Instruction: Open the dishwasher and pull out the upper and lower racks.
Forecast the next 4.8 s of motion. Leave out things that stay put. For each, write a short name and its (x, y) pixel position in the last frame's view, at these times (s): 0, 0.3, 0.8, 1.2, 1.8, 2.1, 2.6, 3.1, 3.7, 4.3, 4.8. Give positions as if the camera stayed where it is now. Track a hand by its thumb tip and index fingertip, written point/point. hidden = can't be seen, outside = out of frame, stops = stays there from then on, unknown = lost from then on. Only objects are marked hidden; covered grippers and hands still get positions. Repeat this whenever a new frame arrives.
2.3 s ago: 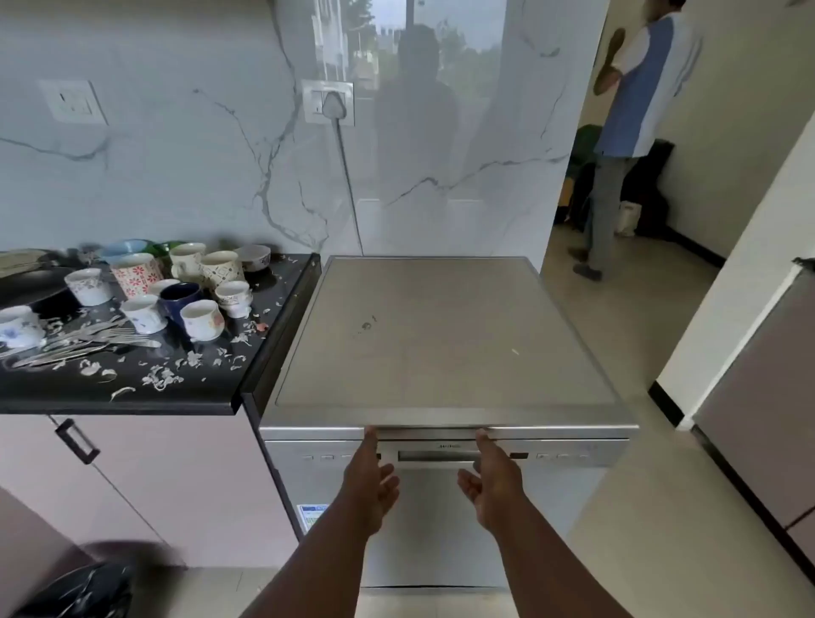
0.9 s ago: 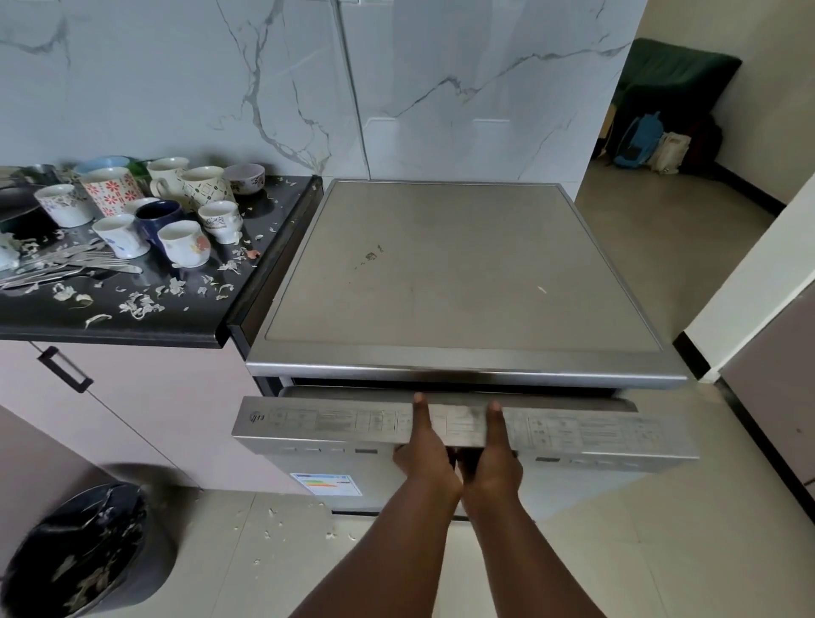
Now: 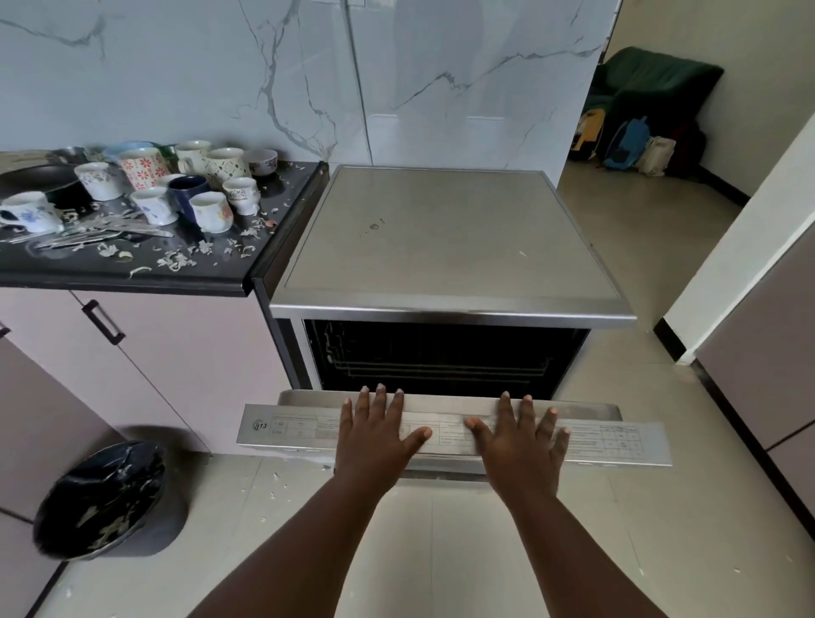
silver dishwasher door: (452, 436) (452, 519) (447, 576) outside (430, 611) (429, 598) stops
left hand: (429, 424)/(397, 383) (411, 548)/(392, 476) outside outside outside outside outside outside (386, 555)/(368, 506) (397, 457)/(383, 422) (397, 476)/(389, 436)
right hand: (475, 415)/(511, 389) (474, 519)/(506, 490) outside outside outside outside outside outside (444, 567)/(473, 519) (458, 464)/(473, 430) (465, 466)/(476, 440)

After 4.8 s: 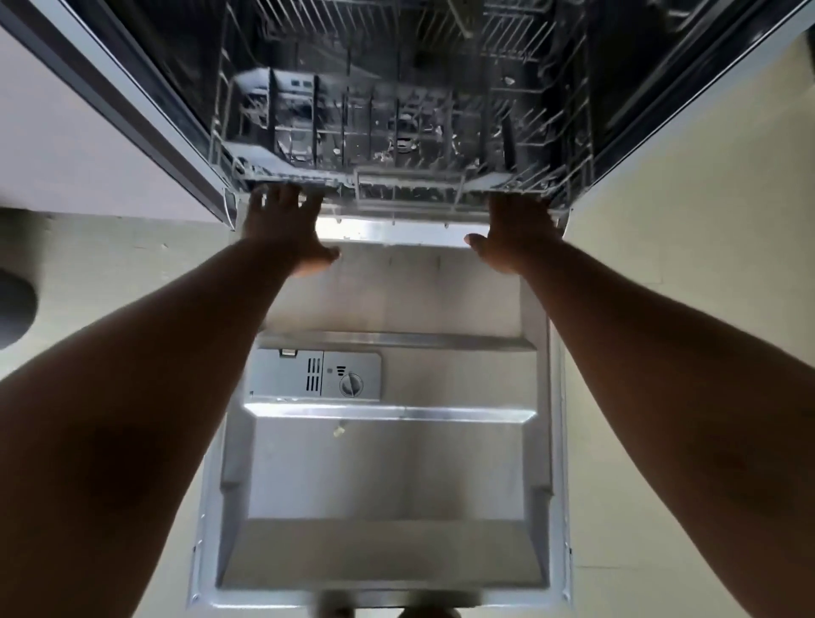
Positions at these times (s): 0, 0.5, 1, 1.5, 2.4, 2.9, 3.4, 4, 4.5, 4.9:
lower wire dishwasher rack: (405, 108) (412, 108) (401, 164) (399, 289) (377, 375) stops
upper wire dishwasher rack: outside outside outside outside outside outside outside outside (423, 354) (453, 387)
left hand: (339, 252)/(319, 178) (336, 246)/(312, 169) (320, 303)/(316, 264) (322, 490)/(301, 421) (309, 426)/(285, 355) (296, 13)/outside (290, 225)/(207, 87) outside/(181, 455) outside outside
right hand: (469, 237)/(495, 190) (482, 229)/(488, 202) (487, 320)/(489, 316) (448, 497)/(463, 481) (477, 439)/(486, 384) outside (619, 139)/(599, 144) (655, 497)/(632, 491) outside outside

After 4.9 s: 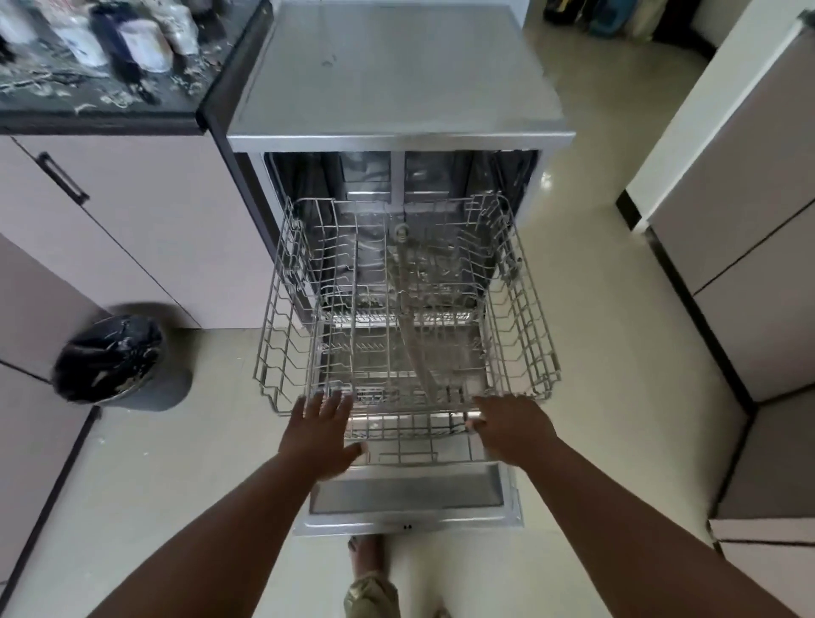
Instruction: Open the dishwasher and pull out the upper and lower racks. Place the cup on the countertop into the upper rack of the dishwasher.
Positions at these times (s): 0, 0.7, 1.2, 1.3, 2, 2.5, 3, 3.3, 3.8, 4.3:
white teacup with blue flowers: (80, 41) (80, 41) (80, 41) (80, 41) (80, 41) (80, 41) (82, 37) (85, 36) outside (322, 79)
white teacup with orange flowers: (146, 46) (146, 46) (146, 46) (146, 46) (146, 46) (146, 46) (146, 40) (149, 41) outside (381, 87)
left hand: (367, 437)/(349, 385) (203, 400)/(162, 322) outside outside outside (40, 39)/outside (88, 45)/(70, 17) (96, 43)/(81, 23) outside (313, 84)/(326, 56)
right hand: (471, 417)/(472, 399) (306, 394)/(338, 315) outside/(18, 237) outside/(5, 215) (63, 101)/(105, 54) (97, 44)/(140, 8) (103, 29)/(150, 22) (110, 36)/(146, 27) outside (368, 63)/(360, 58)

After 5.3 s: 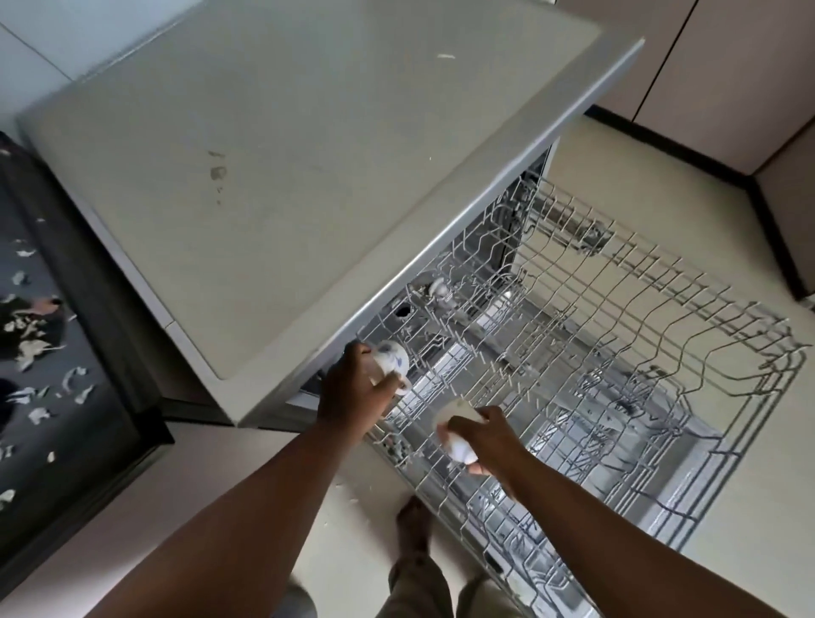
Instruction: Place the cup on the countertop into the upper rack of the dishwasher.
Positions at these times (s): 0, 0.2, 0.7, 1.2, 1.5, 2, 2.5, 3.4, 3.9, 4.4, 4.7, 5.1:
white teacup with blue flowers: (387, 363) (377, 350) (408, 316) (411, 312) (414, 317) (415, 314) (416, 313) (410, 322) stops
white teacup with orange flowers: (460, 431) (464, 424) (459, 366) (441, 344) stops
left hand: (398, 376)/(371, 353) (385, 364)/(367, 352) (422, 322)/(392, 303) (423, 319)/(399, 295) (417, 323)/(412, 309) (412, 316)/(406, 288) (421, 332)/(409, 284) (440, 401)/(418, 346) (315, 610)/(277, 451) outside outside outside
right hand: (444, 421)/(468, 413) (450, 408)/(471, 409) (439, 368)/(479, 352) (421, 351)/(457, 325) (422, 350)/(457, 329) (424, 348)/(448, 326) (415, 350)/(451, 313) (453, 392)/(482, 313) (301, 496)/(314, 361) outside outside outside

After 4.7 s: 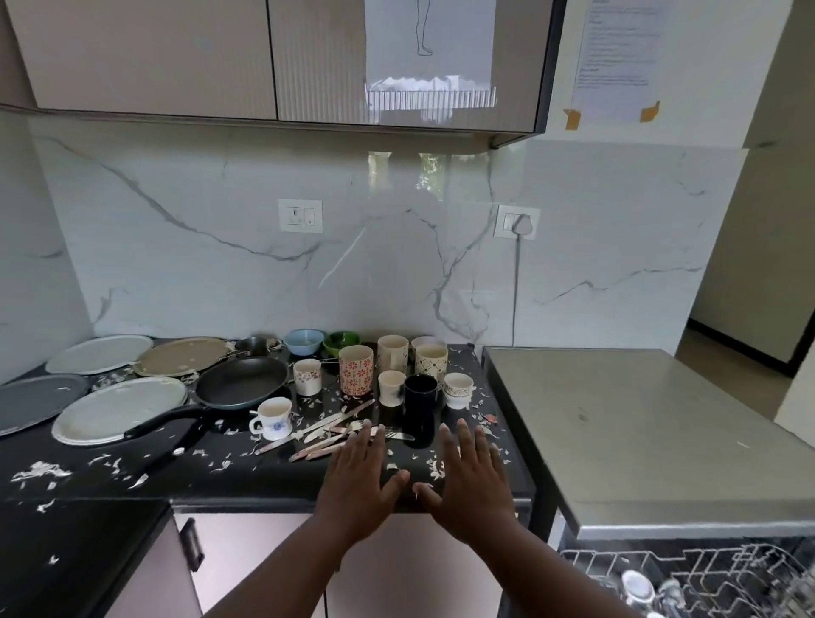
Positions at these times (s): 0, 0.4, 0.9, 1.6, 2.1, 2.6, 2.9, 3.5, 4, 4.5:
small white cup: (391, 387) (391, 387) (391, 387) (390, 382) (508, 350) outside outside outside outside outside
white cup with patterned band: (458, 390) (458, 390) (458, 390) (471, 383) (570, 381) outside outside outside outside outside
left hand: (405, 468)/(379, 419) (408, 409)/(376, 382) (404, 392)/(372, 370) (398, 392)/(381, 369) (517, 364)/(495, 332) outside outside outside outside outside
right hand: (417, 477)/(449, 417) (455, 420)/(476, 382) (451, 399)/(479, 378) (453, 380)/(481, 374) (564, 363)/(573, 375) outside outside outside outside outside

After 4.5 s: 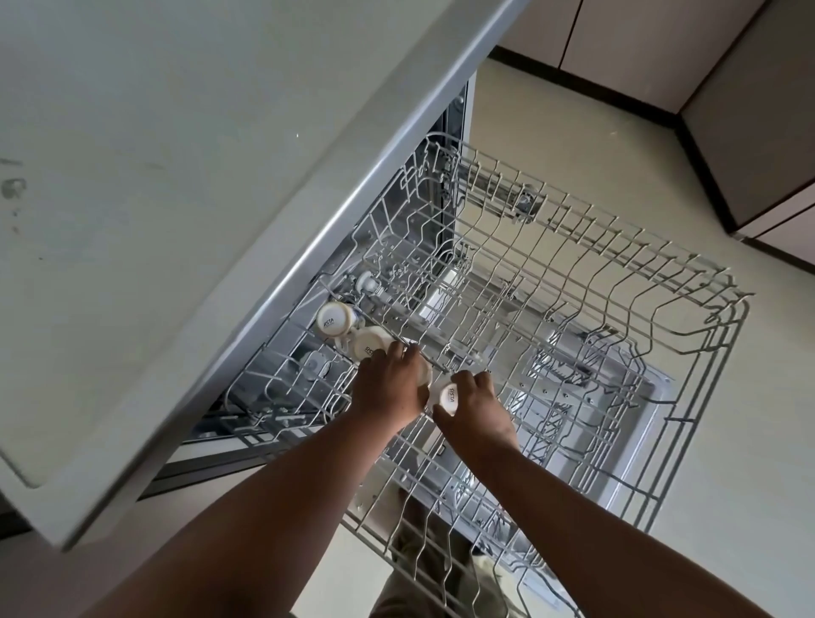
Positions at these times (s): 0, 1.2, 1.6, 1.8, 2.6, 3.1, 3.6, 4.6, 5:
left hand: (427, 384)/(414, 347) (423, 384)/(415, 333) (426, 383)/(399, 326) (423, 394)/(389, 333) outside unknown
right hand: (434, 403)/(453, 374) (432, 418)/(451, 374) (448, 414)/(477, 361) (448, 417)/(473, 347) outside unknown

